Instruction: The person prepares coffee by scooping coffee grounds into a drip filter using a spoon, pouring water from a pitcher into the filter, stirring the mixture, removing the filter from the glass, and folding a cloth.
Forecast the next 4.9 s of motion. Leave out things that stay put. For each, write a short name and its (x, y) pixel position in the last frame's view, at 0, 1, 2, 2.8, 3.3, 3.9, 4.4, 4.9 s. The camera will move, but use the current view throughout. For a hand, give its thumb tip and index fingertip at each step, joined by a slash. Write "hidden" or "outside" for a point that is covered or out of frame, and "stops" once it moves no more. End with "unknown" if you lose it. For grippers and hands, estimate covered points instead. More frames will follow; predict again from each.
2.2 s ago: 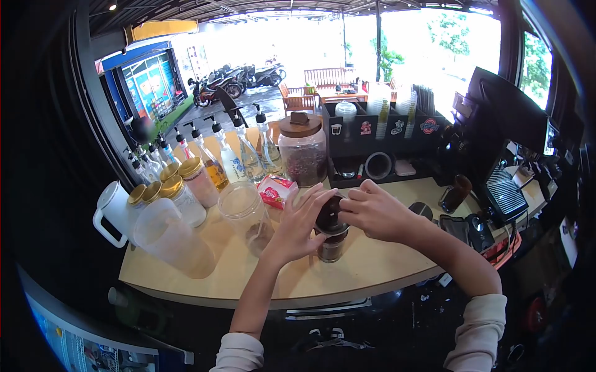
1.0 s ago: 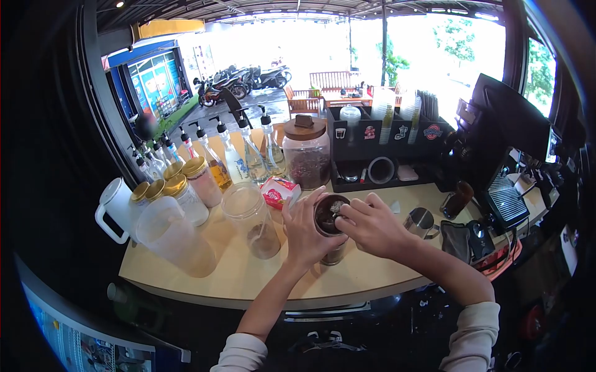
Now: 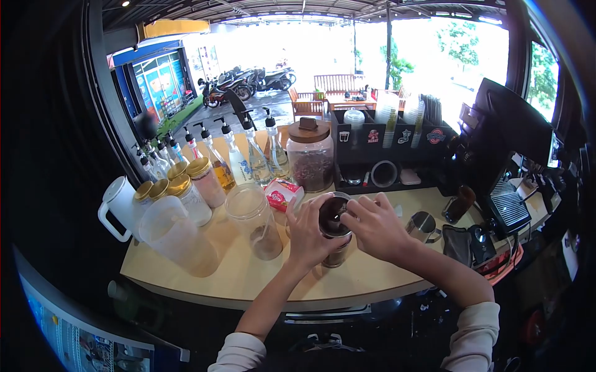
long metal spoon: (341, 213) (344, 213) (347, 214) (339, 214) (334, 214) (319, 211) (315, 209) (311, 207)
steel pitcher: (421, 226) (421, 226) (421, 226) (421, 226) (420, 228) (410, 226) (383, 199) (363, 189)
left hand: (348, 237)/(329, 195) (344, 235)/(332, 194) (348, 239)/(322, 190) (342, 222)/(339, 211) (334, 211)/(330, 209) (317, 209)/(318, 203) (314, 205)/(314, 200) (312, 203)/(313, 199)
right hand: (352, 230)/(348, 220) (359, 223)/(359, 219) (359, 215)/(360, 209) (345, 220)/(345, 209) (435, 228)/(436, 228) (429, 218)/(426, 224) (400, 184)/(404, 185) (374, 176)/(387, 179)

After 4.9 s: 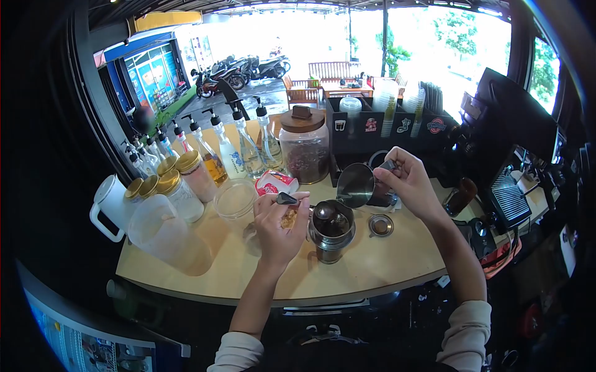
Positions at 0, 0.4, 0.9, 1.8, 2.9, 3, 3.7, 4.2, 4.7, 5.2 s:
long metal spoon: (304, 205) (304, 203) (302, 201) (301, 202) (304, 210) (306, 210) (315, 210) (320, 208) (353, 223) (351, 229)
steel pitcher: (361, 186) (357, 186) (356, 186) (372, 181) (377, 187) (383, 188) (403, 238) (398, 239) (398, 256) (398, 256)
left hand: (306, 201)/(307, 196) (304, 199)/(305, 194) (303, 198)/(303, 191) (301, 198)/(301, 190) (306, 206)/(305, 199) (308, 207)/(307, 200) (318, 209)/(313, 205) (324, 208)/(321, 205) (345, 230)/(339, 207) (338, 243)/(322, 203)
right hand: (374, 170)/(388, 173) (370, 172)/(386, 172) (369, 172)/(385, 172) (383, 166)/(395, 168) (389, 171)/(403, 174) (396, 171)/(408, 175) (421, 228)/(426, 232) (417, 228)/(419, 226) (354, 228)/(346, 213) (353, 231)/(349, 227)

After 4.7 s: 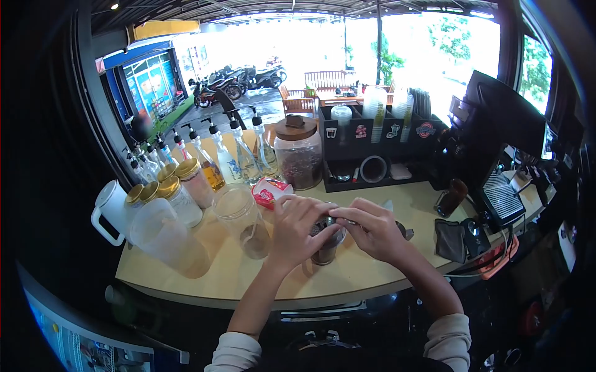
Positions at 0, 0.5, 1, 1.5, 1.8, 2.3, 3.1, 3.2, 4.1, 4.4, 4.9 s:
metal drip coffee filter: (325, 227) (320, 222) (320, 220) stops
long metal spoon: (341, 220) (339, 226) (340, 215) (343, 211) (343, 213) (343, 217) (329, 206) (331, 201) (332, 208) (334, 208) (340, 213)
left hand: (335, 228)/(328, 207) (329, 241)/(313, 204) (316, 242)/(319, 199) (327, 242)/(325, 200) (344, 236)/(311, 200) (342, 233)/(306, 211) (338, 236)/(317, 197) (338, 232)/(316, 195) (334, 238)/(318, 195) (333, 235)/(307, 196) (336, 236)/(312, 197)
right hand: (342, 225)/(333, 211) (342, 229)/(337, 225) (346, 216)/(339, 216) (346, 209)/(342, 209) (346, 212)/(340, 212) (344, 218)/(340, 218) (327, 203)/(334, 202) (325, 196)/(334, 194) (327, 204)/(335, 205) (335, 201)/(332, 207) (342, 208)/(338, 214)

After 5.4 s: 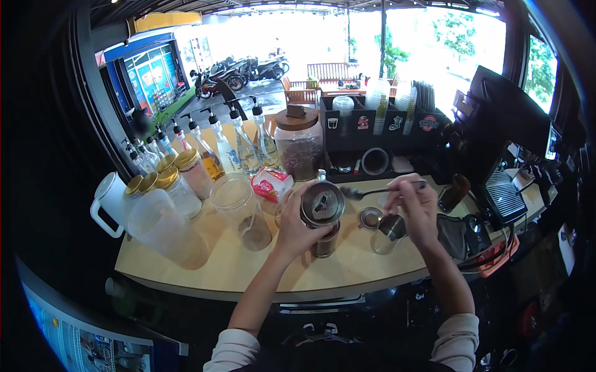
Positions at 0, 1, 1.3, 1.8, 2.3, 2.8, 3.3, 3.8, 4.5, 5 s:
long metal spoon: (380, 191) (364, 238) stops
steel pitcher: (388, 233) (388, 233) (388, 233) (404, 219) (370, 167) (339, 158) (332, 160) (327, 161) (328, 164) (335, 168)
right hand: (401, 184)/(388, 186) (366, 253)/(361, 243) (410, 223)/(409, 218) (418, 213)/(414, 221) (396, 154)/(401, 165) (364, 142)/(378, 150) (355, 145)/(369, 150) (351, 148)/(365, 151) (350, 150)/(367, 152) (357, 152)/(373, 154)

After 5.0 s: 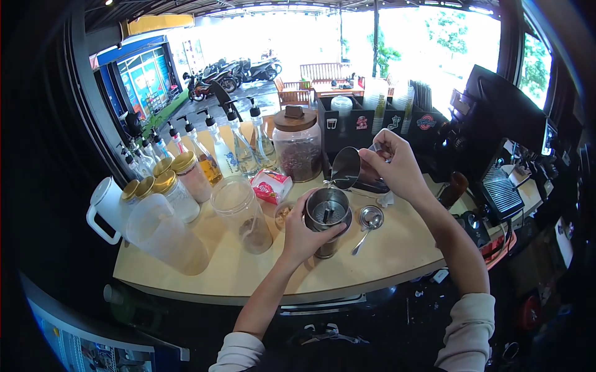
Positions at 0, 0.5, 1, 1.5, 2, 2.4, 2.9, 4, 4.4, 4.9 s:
metal drip coffee filter: (328, 210) (329, 207) (324, 202) (323, 205) (318, 204) (317, 202) (320, 207) (322, 217) stops
steel pitcher: (355, 170) (353, 171) (360, 175) (362, 171) (369, 172) (397, 202) (401, 222) (401, 222) (394, 228) (394, 228)
left hand: (344, 227)/(319, 192) (343, 224)/(319, 186) (337, 219)/(315, 181) (336, 222)/(313, 184) (336, 220)/(313, 186) (334, 218)/(311, 181) (336, 220)/(308, 187) (321, 237)/(282, 205) (259, 231)/(218, 214) (255, 242)/(232, 209)
right hand: (361, 152)/(377, 154) (360, 154)/(376, 156) (366, 158)/(384, 160) (367, 154)/(385, 156) (383, 149)/(392, 156) (412, 190)/(418, 197) (418, 217)/(422, 224) (425, 224)/(421, 225) (440, 211)/(445, 202) (262, 220)/(259, 210)

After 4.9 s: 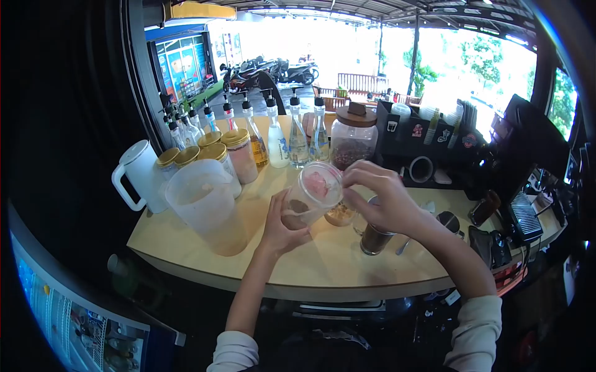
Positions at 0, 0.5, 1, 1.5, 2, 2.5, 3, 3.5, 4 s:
clear jar of coffee grounds: (311, 195) (311, 207) (314, 205) (313, 205) (313, 204) (313, 203) (312, 203) (304, 201) (289, 198)
white plastic spoon: hidden hidden hidden hidden hidden hidden (299, 211) (317, 181) (397, 179)
right hand: (349, 196)/(347, 185) (314, 220)/(306, 218) (319, 216)/(306, 212) (321, 217)/(309, 215) (328, 216)/(316, 215) (317, 211)/(314, 210) (319, 205)/(315, 206) (348, 182)/(336, 182) (417, 189)/(407, 178)

